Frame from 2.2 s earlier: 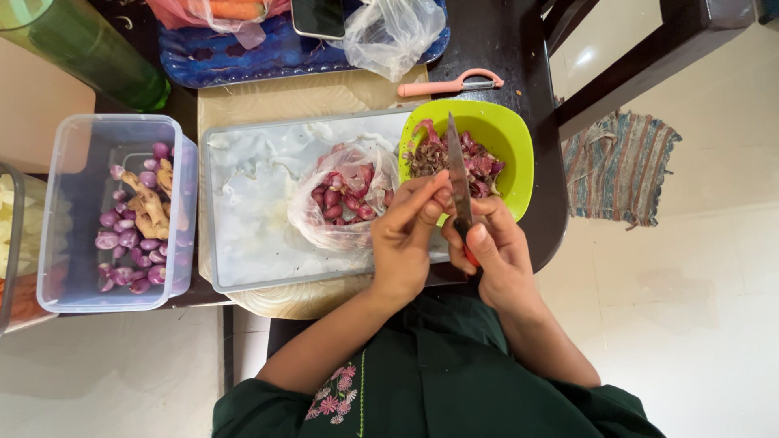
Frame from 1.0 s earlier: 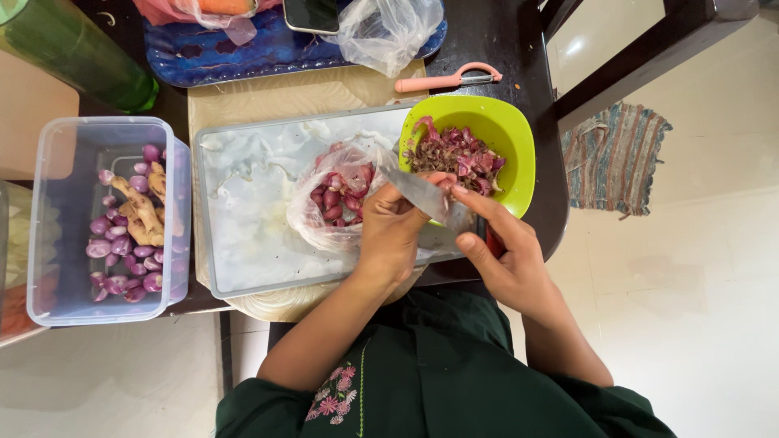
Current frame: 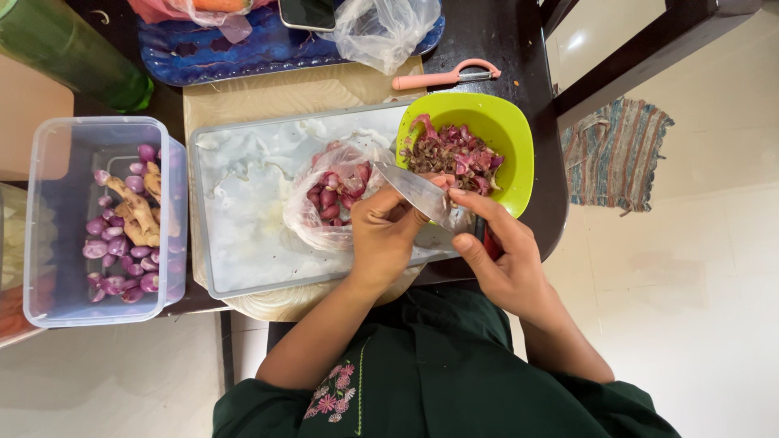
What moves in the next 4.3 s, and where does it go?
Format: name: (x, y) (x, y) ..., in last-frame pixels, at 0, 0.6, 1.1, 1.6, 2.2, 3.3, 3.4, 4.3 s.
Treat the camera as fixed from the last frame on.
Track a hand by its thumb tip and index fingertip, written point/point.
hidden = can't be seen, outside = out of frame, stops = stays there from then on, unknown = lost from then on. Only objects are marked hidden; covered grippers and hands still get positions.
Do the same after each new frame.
kitchen knife with red and black handle: (452, 215) (479, 200) (453, 211) (451, 208) (439, 222) (451, 218) (452, 215) (466, 198)
left hand: (435, 203)/(439, 180) (428, 200)/(435, 173) (432, 205)/(429, 185) (425, 204)/(426, 180) (421, 208)/(422, 187) (436, 214)/(440, 195) (437, 212)/(441, 192) (429, 201)/(435, 170)
right hand: (455, 237)/(458, 194) (492, 208)/(478, 167) (459, 235)/(452, 187) (464, 234)/(456, 192) (449, 244)/(447, 202) (465, 242)/(456, 200) (468, 240)/(457, 199) (479, 218)/(465, 178)

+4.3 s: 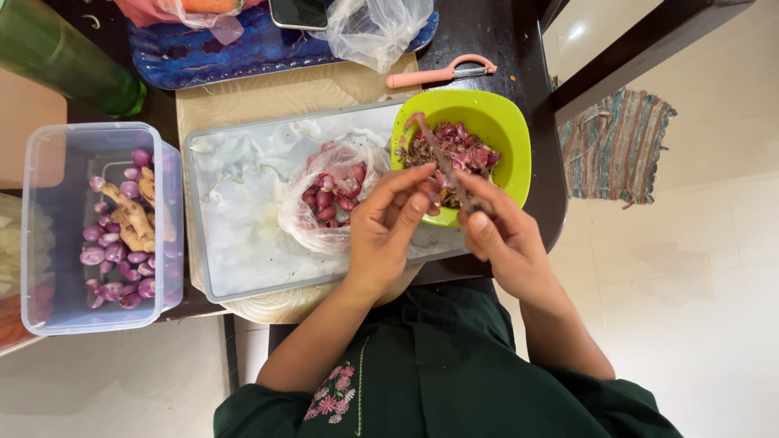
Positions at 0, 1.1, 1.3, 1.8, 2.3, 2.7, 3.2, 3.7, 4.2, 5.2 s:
kitchen knife with red and black handle: (463, 196) (443, 215) (447, 210) (445, 214) (452, 199) (466, 197) (484, 171) (446, 204) (464, 198) (419, 188)
left hand: (425, 199)/(430, 168) (433, 205)/(434, 171) (432, 204)/(433, 173) (427, 204)/(399, 151) (423, 204)/(394, 154) (426, 203)/(427, 178) (426, 196)/(402, 136) (427, 200)/(394, 144) (423, 193)/(396, 143) (149, 230)/(4, 238)
right hand: (475, 216)/(461, 176) (454, 234)/(449, 186) (460, 230)/(450, 188) (466, 238)/(450, 188) (476, 217)/(451, 187) (491, 205)/(450, 187) (493, 187)/(482, 151) (458, 226)/(450, 182) (472, 209)/(458, 175) (400, 198)/(416, 168)

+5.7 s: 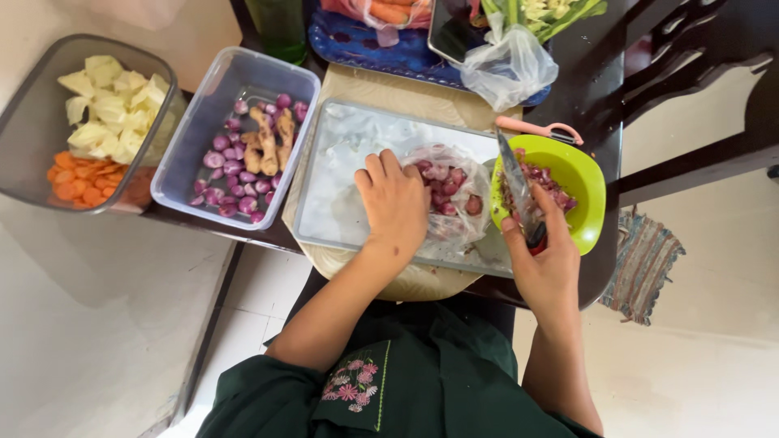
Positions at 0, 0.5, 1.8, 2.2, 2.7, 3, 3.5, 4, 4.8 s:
kitchen knife with red and black handle: (527, 213) (509, 233) (497, 225) (505, 221) (567, 202) (518, 233) (513, 223) (502, 228) (503, 227)
small purple shallot: hidden (457, 188) (493, 216) (494, 208) (509, 211) (505, 208) (503, 212) (503, 205) (497, 209)
left hand: (425, 190)/(411, 180) (451, 194)/(453, 171) (481, 222)/(484, 203) (489, 221)/(497, 197) (497, 220)/(509, 200) (499, 217)/(500, 190) (501, 219)/(501, 197) (495, 218)/(496, 195) (494, 215)/(495, 196)
right hand: (505, 221)/(534, 187) (522, 244)/(513, 201) (511, 246)/(496, 224) (524, 238)/(510, 219) (569, 219)/(583, 189) (527, 251)/(535, 206) (523, 241)/(522, 209) (503, 246)/(519, 208) (511, 244)/(507, 210)

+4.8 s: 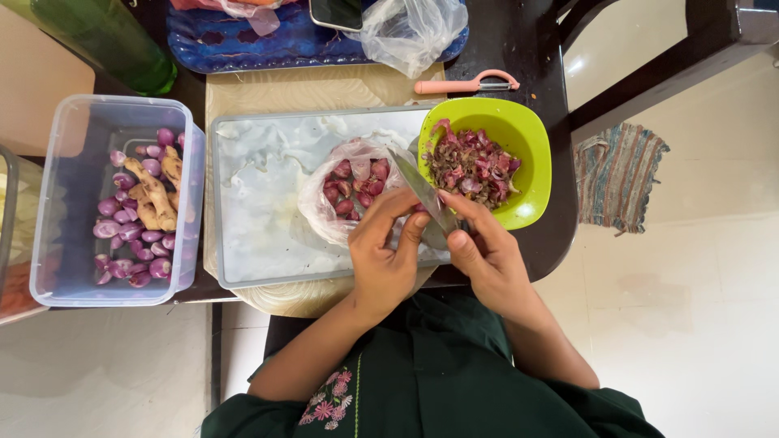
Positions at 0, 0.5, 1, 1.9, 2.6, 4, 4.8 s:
kitchen knife with red and black handle: (443, 217) (446, 226) (456, 215) (495, 190) (492, 210) (483, 206) (458, 233)
small purple shallot: (426, 206) (436, 198) (447, 206) (451, 197) (459, 203) (449, 198) (447, 200)
left hand: (423, 213)/(421, 191) (427, 209)/(431, 187) (442, 212)/(437, 193) (446, 205)/(452, 175) (454, 212)/(455, 183) (445, 210)/(442, 175) (445, 213)/(435, 175)
right hand: (454, 234)/(445, 195) (456, 242)/(456, 184) (471, 237)/(460, 196) (510, 211)/(495, 171) (521, 220)/(475, 196) (506, 216)/(466, 197) (471, 247)/(463, 194)

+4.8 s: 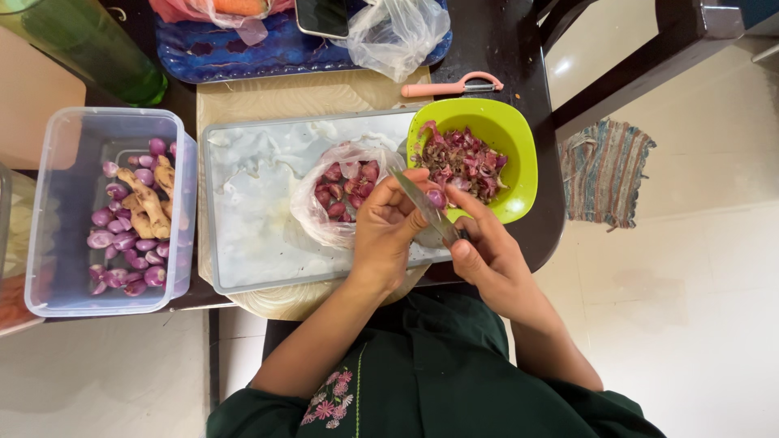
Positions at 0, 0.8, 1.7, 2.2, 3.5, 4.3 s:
kitchen knife with red and black handle: (446, 230) (447, 229) (458, 209) (448, 223) (445, 223) (467, 204)
left hand: (433, 212)/(422, 174) (434, 215)/(422, 177) (434, 219)/(421, 175) (433, 217)/(415, 176) (431, 210)/(428, 192) (434, 211)/(431, 179)
right hand: (458, 243)/(449, 192) (462, 246)/(452, 202) (485, 232)/(461, 198) (467, 245)/(449, 208) (455, 243)/(450, 200) (486, 222)/(464, 191)

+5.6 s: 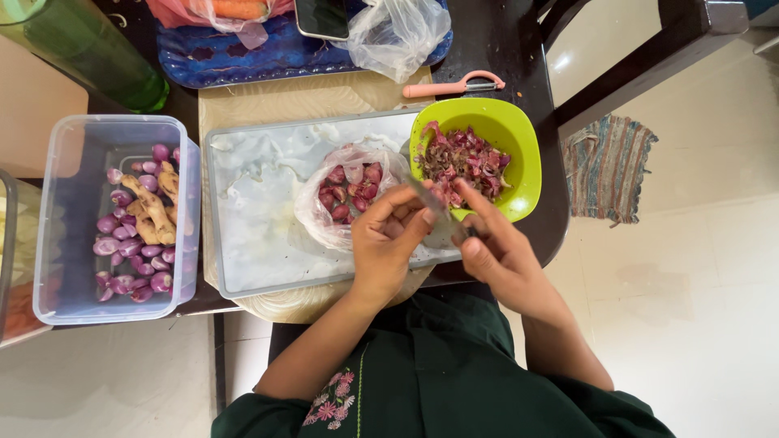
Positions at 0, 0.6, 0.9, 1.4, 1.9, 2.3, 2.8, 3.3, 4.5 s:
kitchen knife with red and black handle: (455, 227) (475, 208) (477, 203) (459, 216) (465, 214) (492, 205) (476, 205) (489, 203) (445, 201)
small purple shallot: (435, 200) (446, 211) (442, 204) (440, 204) (442, 200) (431, 198) (435, 214) (427, 219) hidden
left hand: (429, 214)/(427, 186) (439, 219)/(446, 194) (435, 216)/(437, 179) (435, 215)/(433, 185) (435, 216)/(435, 185) (426, 214)/(421, 175) (429, 231)/(424, 191) (424, 235)/(420, 199) (332, 208)/(322, 182)
right hand: (470, 245)/(463, 191) (492, 228)/(477, 190) (492, 227)/(482, 181) (477, 238)/(459, 201) (483, 234)/(463, 196) (464, 211)/(473, 169) (453, 210)/(450, 209) (469, 200)/(470, 200) (429, 218)/(447, 166)

